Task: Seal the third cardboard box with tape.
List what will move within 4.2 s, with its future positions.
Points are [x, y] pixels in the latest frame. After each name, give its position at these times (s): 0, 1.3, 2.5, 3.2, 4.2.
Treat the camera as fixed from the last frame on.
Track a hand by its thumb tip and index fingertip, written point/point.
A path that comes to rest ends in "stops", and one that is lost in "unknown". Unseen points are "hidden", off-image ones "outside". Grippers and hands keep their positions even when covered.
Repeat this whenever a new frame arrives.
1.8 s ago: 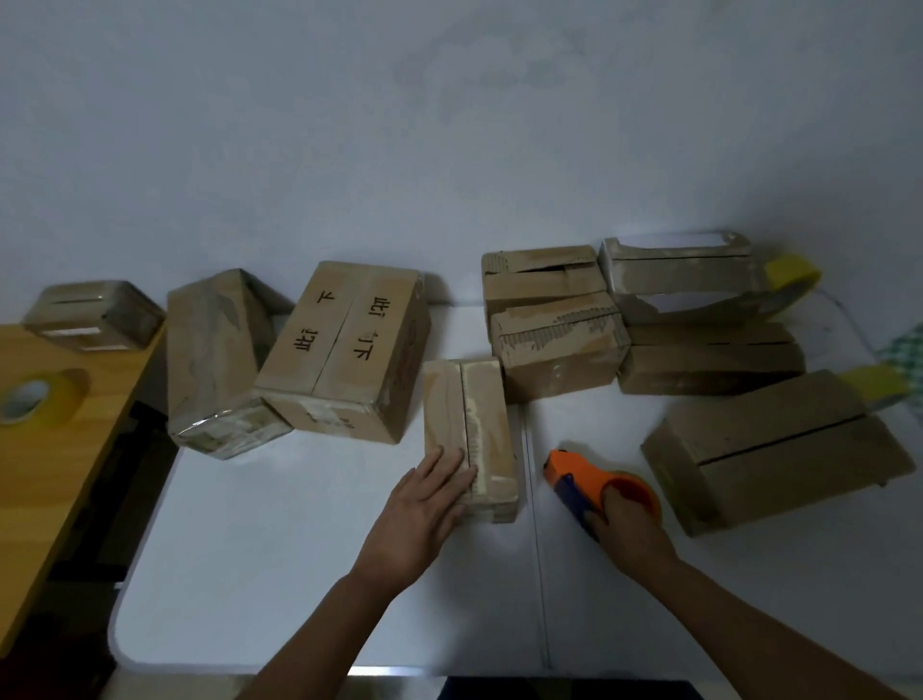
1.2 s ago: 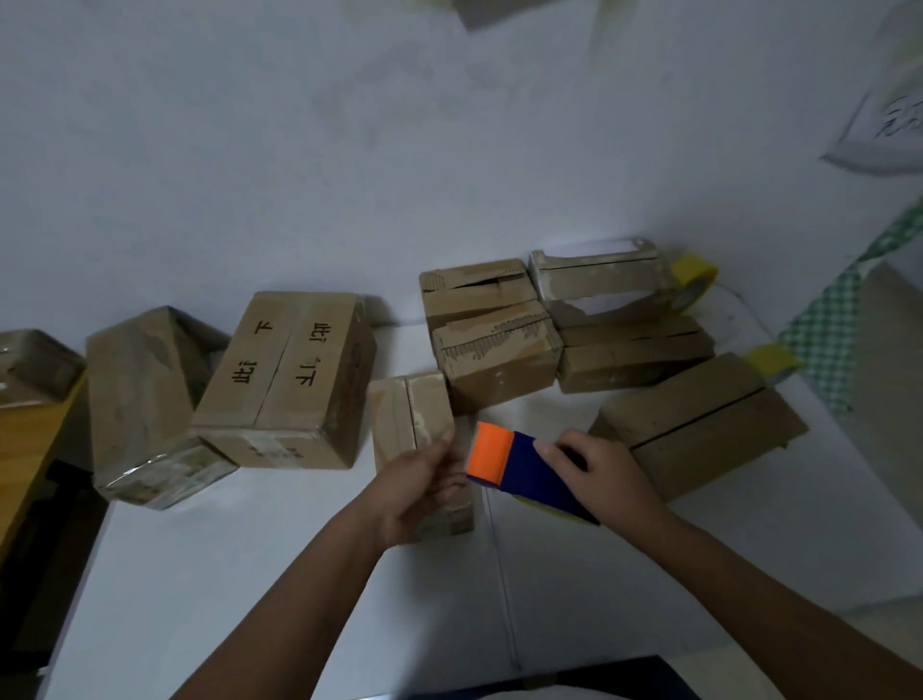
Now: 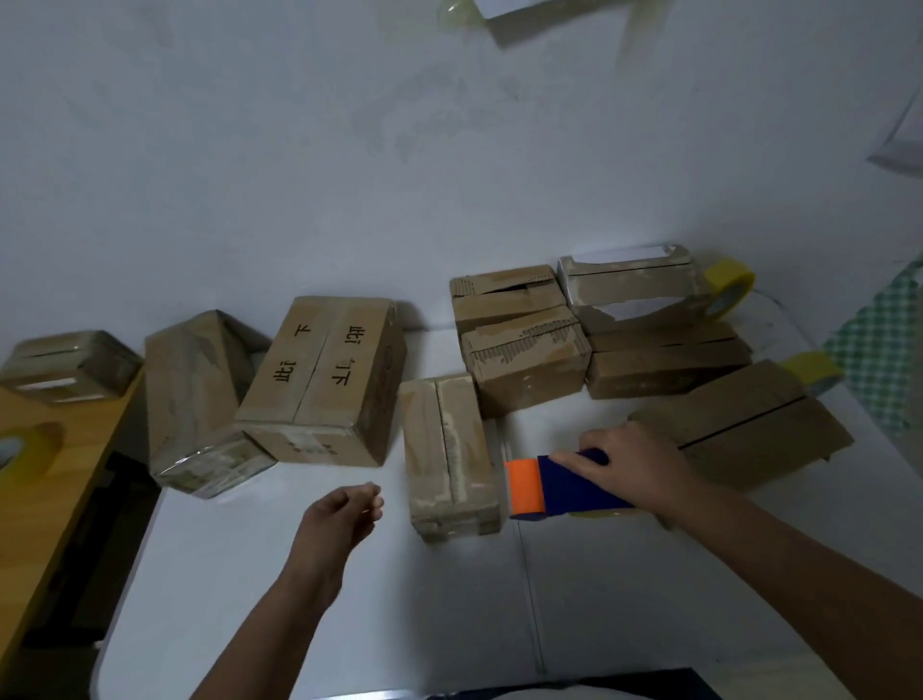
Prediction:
narrow cardboard box with pale torn patches: [448, 455] [430, 452] [436, 450] [438, 451] [423, 456]
orange and blue tape dispenser: [571, 486] [532, 515] [536, 521] [570, 525] [578, 506]
left hand: [371, 487]/[381, 490] [394, 499]/[374, 509] [457, 494]/[465, 452] [458, 496]/[464, 455] [465, 497]/[471, 493]
right hand: [555, 452]/[585, 464] [510, 485]/[550, 496] [518, 492]/[556, 500] [554, 494]/[588, 509] [556, 482]/[585, 487]

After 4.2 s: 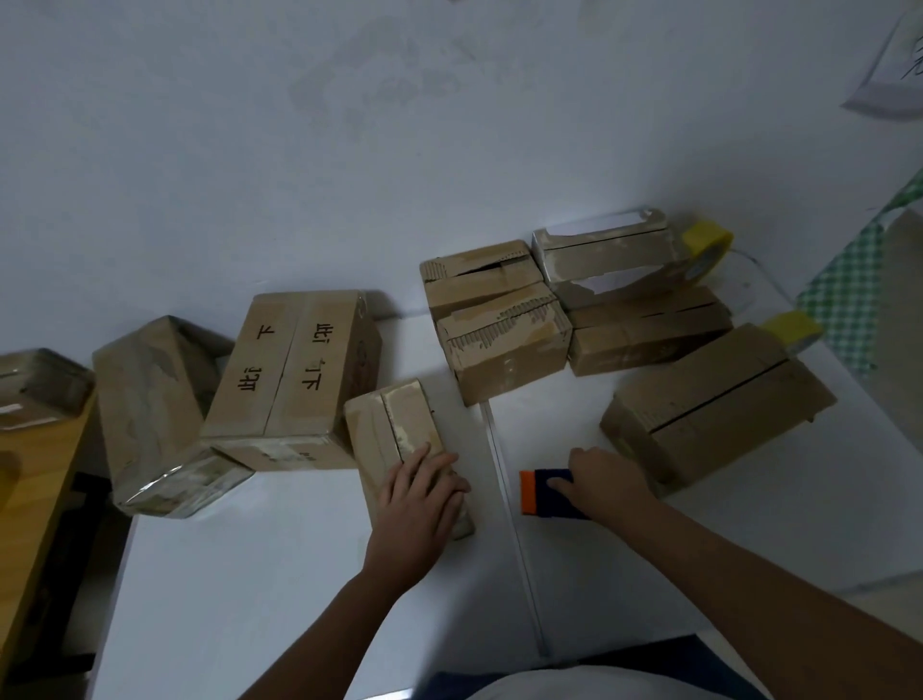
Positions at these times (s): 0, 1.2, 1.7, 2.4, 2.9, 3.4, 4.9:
orange and blue tape dispenser: [570, 492] [554, 466] stops
left hand: [454, 495]/[460, 489] [456, 519]/[441, 466] [461, 522]/[441, 463] [460, 522]/[443, 464] [459, 528]/[442, 465] [462, 541]/[450, 473] [374, 537]/[385, 549]
right hand: [545, 469]/[575, 471] [493, 491]/[488, 494] [487, 483]/[486, 492] [457, 477]/[457, 479] [492, 515]/[468, 502] [457, 529]/[467, 495] [413, 544]/[395, 493]

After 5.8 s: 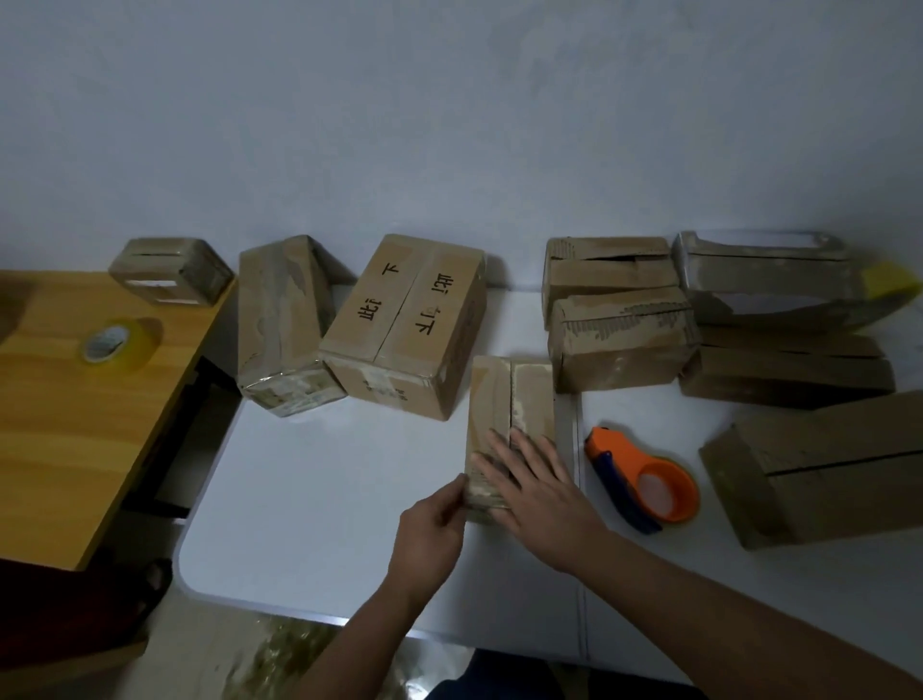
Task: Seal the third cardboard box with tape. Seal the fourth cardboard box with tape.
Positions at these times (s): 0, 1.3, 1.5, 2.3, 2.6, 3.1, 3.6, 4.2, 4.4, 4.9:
narrow cardboard box with pale torn patches: [511, 436] [452, 468] [373, 455] [315, 440] stops
small cardboard box with exposed corrugation: [623, 338] [623, 338] [623, 338] [623, 338] [623, 338] [625, 332] [613, 462] [618, 515] stops
orange and blue tape dispenser: [640, 481] [640, 481] [640, 481] [639, 472] [655, 446] [732, 416] [682, 434] [660, 481] [663, 483] [665, 475]
left hand: [458, 510]/[471, 474] [499, 495]/[486, 418] [384, 492]/[403, 430] [453, 476]/[479, 444] [539, 427]/[560, 389] [612, 362]/[618, 309] [576, 489]/[606, 432] [568, 432]/[590, 448] [592, 414]/[612, 441] [583, 419]/[605, 431]
right hand: [493, 505]/[483, 453] [562, 466]/[553, 467] [532, 476]/[523, 479] [616, 502]/[638, 504] [673, 463]/[668, 461] [769, 424]/[760, 438] [710, 396]/[710, 446] [683, 449]/[686, 482] [687, 455]/[684, 481] [687, 446]/[692, 465]

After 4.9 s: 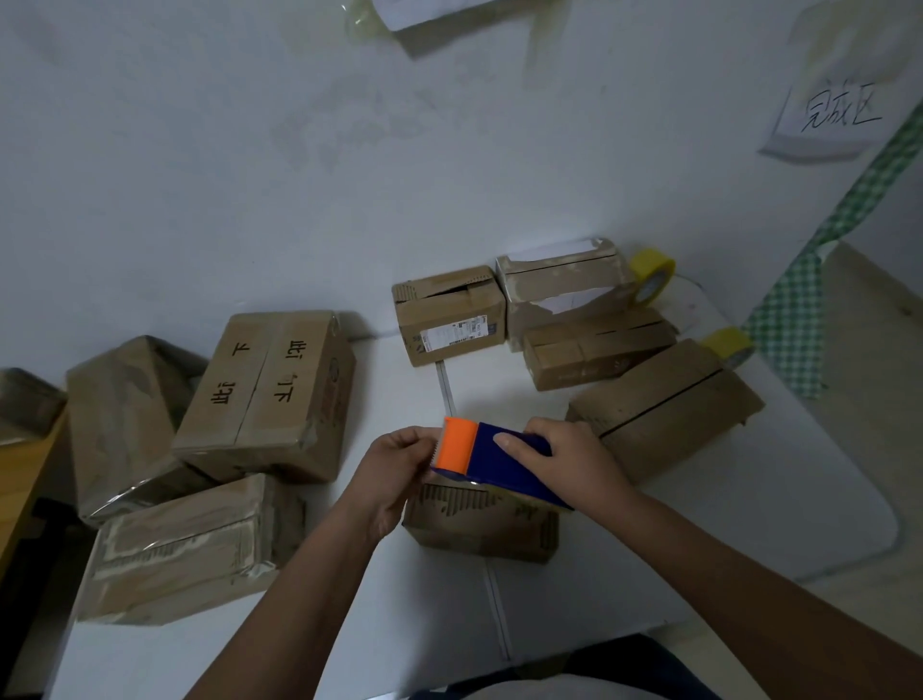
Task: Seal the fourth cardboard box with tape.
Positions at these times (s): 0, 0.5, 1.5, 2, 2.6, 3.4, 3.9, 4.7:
small cardboard box with exposed corrugation: [480, 514] [480, 514] [478, 500] [482, 511] [476, 499] [462, 494] [424, 475] [423, 464]
orange and blue tape dispenser: [502, 463] [508, 478] [495, 474] [502, 480] [572, 502] [585, 515] [542, 516] [557, 528]
left hand: [429, 438]/[450, 442] [364, 456]/[370, 459] [398, 472]/[418, 471] [449, 534]/[452, 439] [434, 532]/[445, 442] [456, 466]/[443, 424] [465, 495]/[461, 445] [494, 476]/[469, 433]
right hand: [503, 434]/[521, 448] [495, 449]/[526, 462] [479, 449]/[518, 457] [476, 452]/[517, 454] [547, 477]/[597, 495] [565, 488]/[609, 512] [532, 490]/[570, 516] [550, 507]/[564, 501]

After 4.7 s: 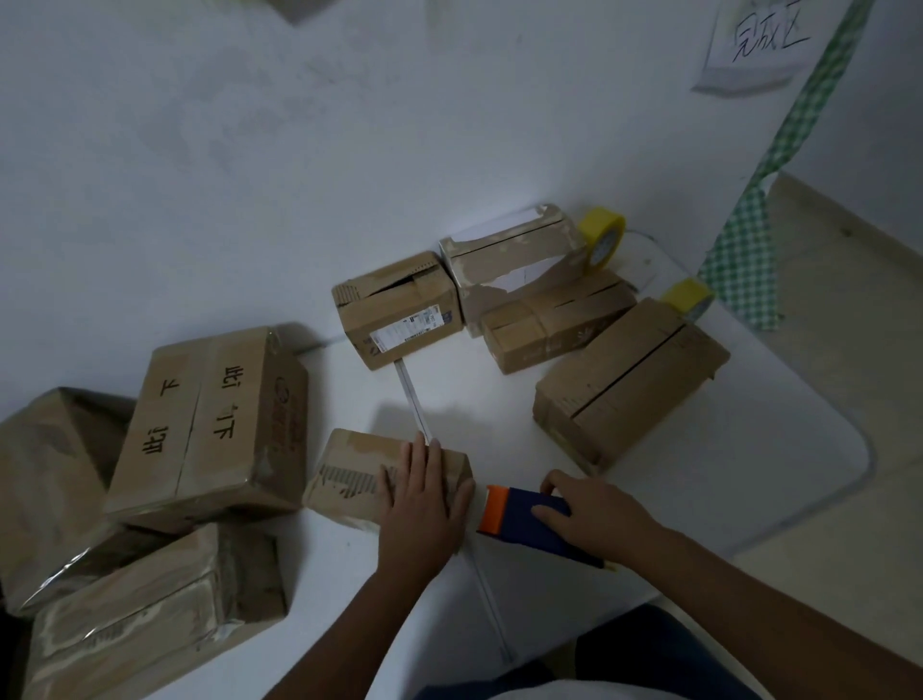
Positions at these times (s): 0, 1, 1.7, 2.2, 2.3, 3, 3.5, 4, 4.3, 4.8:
small cardboard box with exposed corrugation: [387, 485] [418, 463] [402, 466] [400, 468] [400, 467] [397, 445] stops
orange and blue tape dispenser: [541, 524] [523, 470] [525, 473] [525, 473] [522, 477] [507, 467] [501, 477] [494, 480] [523, 480] [514, 467]
left hand: [467, 482]/[436, 438] [426, 552]/[431, 467] [388, 546]/[412, 472] [379, 548]/[406, 492] [373, 549]/[404, 491] [413, 438]/[435, 441] [441, 462]/[445, 459] [415, 471]/[433, 475] [328, 485]/[339, 487] [351, 508]/[354, 513]
right hand: [530, 504]/[544, 492] [516, 506]/[499, 490] [502, 515]/[486, 522] [498, 496]/[518, 478] [503, 493]/[497, 458] [512, 436]/[535, 466] [499, 446]/[518, 458] [483, 449]/[512, 463] [503, 457]/[539, 465] [487, 446]/[529, 445]

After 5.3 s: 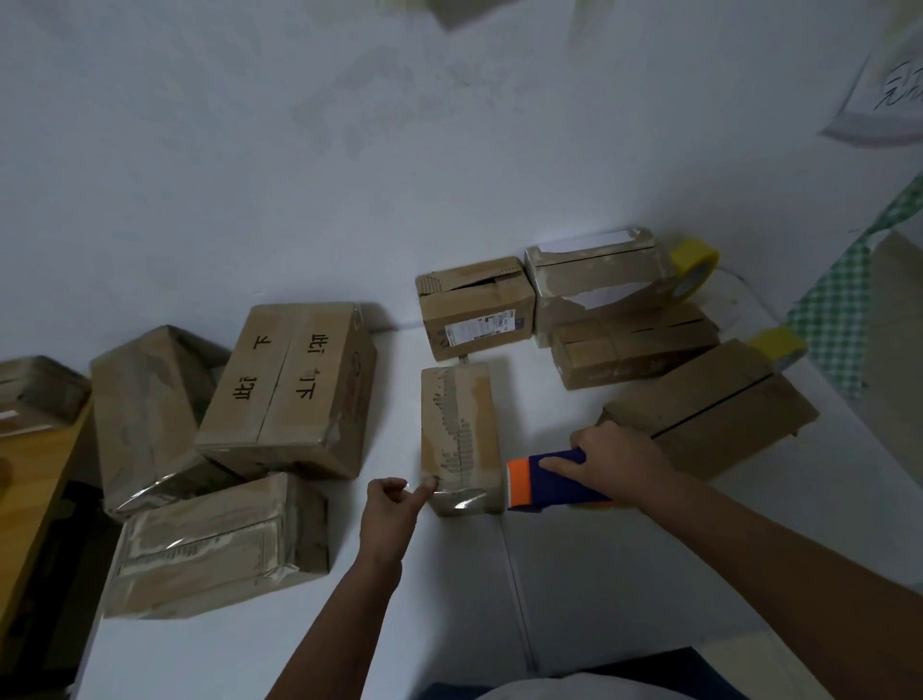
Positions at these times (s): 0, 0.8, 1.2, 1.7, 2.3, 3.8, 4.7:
small cardboard box with exposed corrugation: [461, 436] [461, 436] [451, 430] [455, 430] [437, 441] stops
orange and blue tape dispenser: [567, 481] [538, 499] [539, 495] [574, 507] [574, 498] [574, 464] [574, 464]
left hand: [431, 479]/[407, 483] [388, 459]/[381, 461] [480, 457]/[486, 422] [476, 462]/[481, 422] [480, 472]/[479, 472] [457, 461]/[462, 439] [472, 503]/[458, 448]
right hand: [539, 455]/[580, 461] [523, 473]/[560, 481] [521, 471]/[561, 480] [562, 486]/[600, 499] [567, 481]/[596, 483] [519, 476]/[515, 482] [513, 460]/[511, 470]

